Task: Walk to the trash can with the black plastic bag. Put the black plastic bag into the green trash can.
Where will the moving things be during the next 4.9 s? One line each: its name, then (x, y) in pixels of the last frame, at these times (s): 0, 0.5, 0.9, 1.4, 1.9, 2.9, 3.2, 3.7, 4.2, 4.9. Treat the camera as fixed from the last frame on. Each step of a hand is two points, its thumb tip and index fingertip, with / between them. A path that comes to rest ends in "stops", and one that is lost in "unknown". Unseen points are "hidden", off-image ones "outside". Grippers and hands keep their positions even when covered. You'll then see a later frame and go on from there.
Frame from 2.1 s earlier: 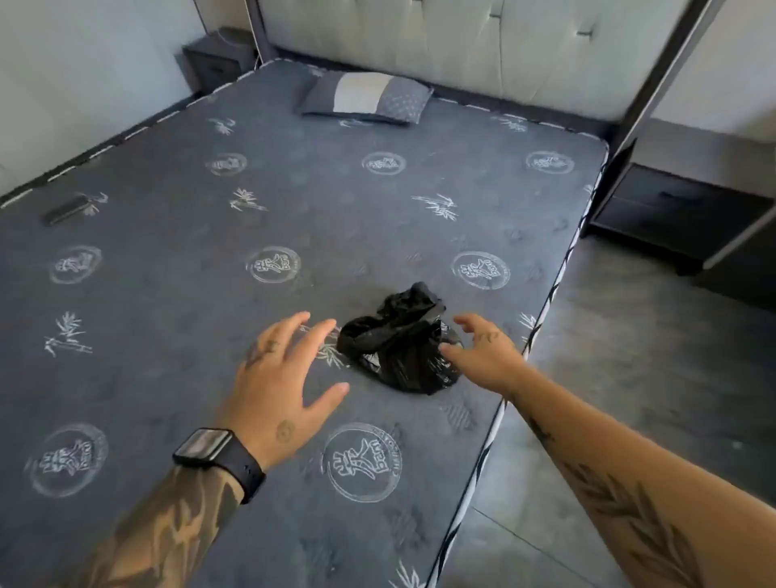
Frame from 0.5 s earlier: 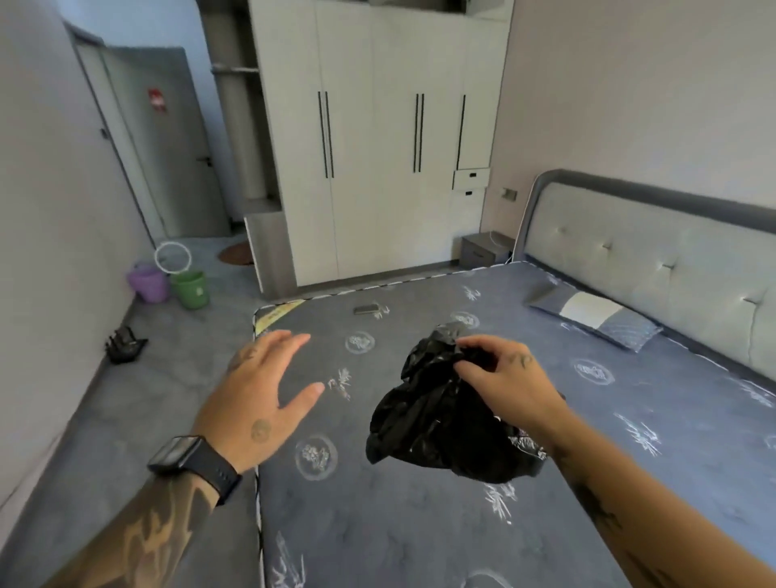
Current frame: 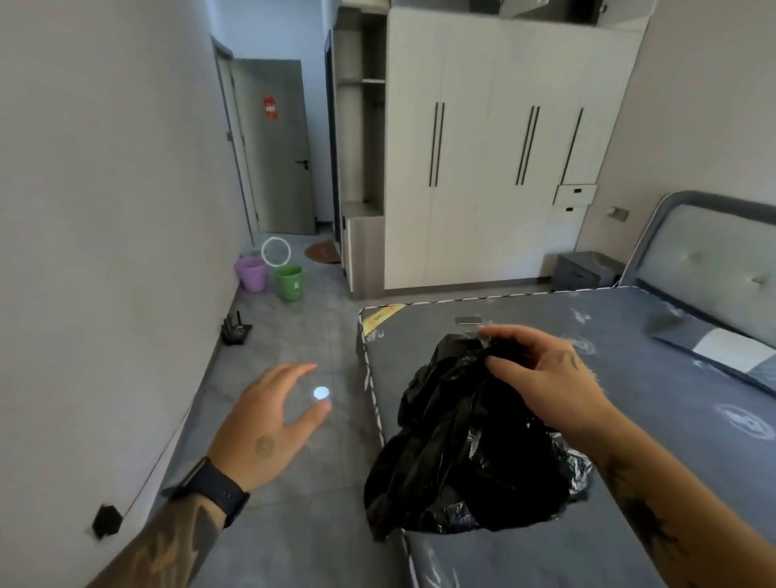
black plastic bag: (470, 443) (242, 350) (233, 278) (255, 231) (275, 210) (277, 193) (279, 197) (283, 218) (286, 243) (286, 264)
left hand: (330, 403)/(319, 369) (217, 331)/(212, 315) (211, 268)/(213, 268) (241, 233)/(241, 235) (259, 216)/(261, 214) (266, 196)/(264, 199) (270, 202)/(267, 202) (273, 229)/(272, 226) (279, 254)/(277, 255) (280, 264)/(279, 270)
right hand: (489, 361)/(478, 337) (314, 308)/(301, 281) (292, 258)/(282, 239) (288, 229)/(288, 218) (303, 213)/(299, 208) (296, 197)/(292, 193) (296, 202)/(292, 198) (298, 224)/(294, 221) (298, 246)/(296, 242) (288, 273)/(284, 271)

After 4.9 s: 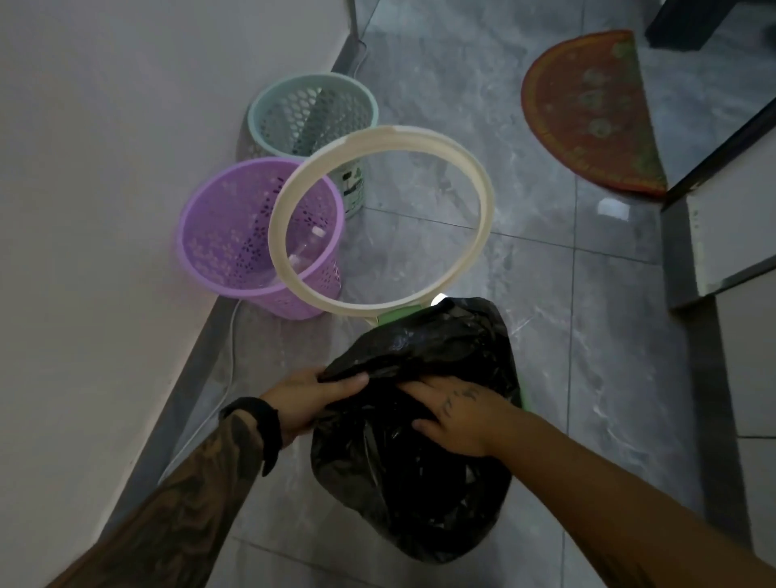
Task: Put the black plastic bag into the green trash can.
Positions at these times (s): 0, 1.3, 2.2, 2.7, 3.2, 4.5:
black plastic bag: (415, 430) (406, 391) (427, 434) (422, 429) (426, 443) (429, 418)
left hand: (372, 379)/(365, 381) (347, 320)/(352, 333) (340, 496)/(355, 495) (341, 519)/(358, 477) (333, 371)/(332, 343) (327, 385)/(343, 388)
right hand: (416, 423)/(398, 375) (493, 324)/(500, 331) (530, 478)/(519, 479) (506, 497)/(492, 486) (534, 376)/(526, 357) (512, 361)/(491, 360)

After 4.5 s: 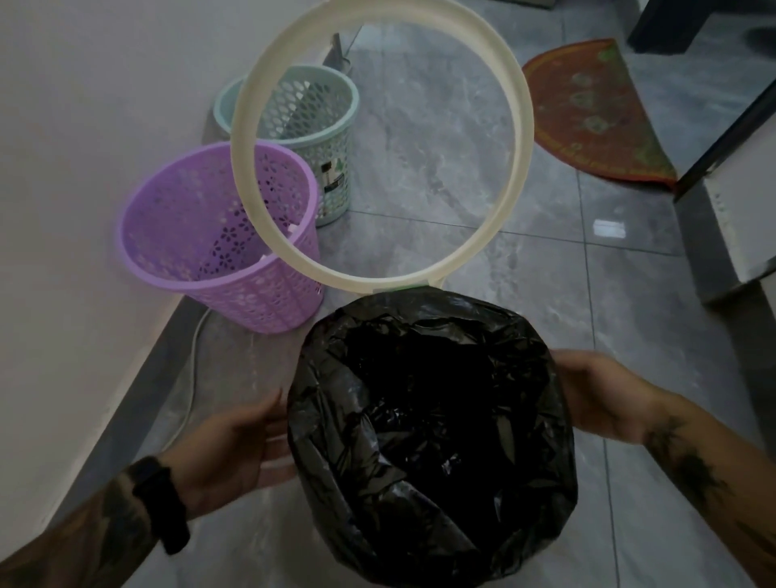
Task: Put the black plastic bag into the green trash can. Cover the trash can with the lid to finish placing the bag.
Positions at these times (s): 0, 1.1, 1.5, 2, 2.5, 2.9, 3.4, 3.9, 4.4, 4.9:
black plastic bag: (430, 436) (430, 438) (430, 450) (427, 442) (422, 451) (429, 446) (418, 380) stops
white ring-shaped trash can lid: (382, 143) (382, 143) (382, 143) (382, 143) (382, 143) (382, 143) (382, 143) (402, 157) (415, 388) (417, 389)
left hand: (291, 395)/(317, 404) (325, 486)/(337, 450) (280, 383)/(279, 339) (368, 329)/(372, 305) (356, 314)/(366, 303) (359, 308)/(377, 326) (289, 264)/(320, 279) (225, 130)/(277, 150) (324, 398)/(325, 342) (361, 465)/(321, 341)
right hand: (535, 356)/(505, 360) (523, 414)/(508, 405) (515, 377)/(490, 342) (380, 506)/(350, 452) (450, 347)/(446, 322) (473, 301)/(456, 334) (563, 221)/(524, 230) (594, 102)/(542, 117) (530, 334)/(520, 278) (494, 423)/(519, 316)

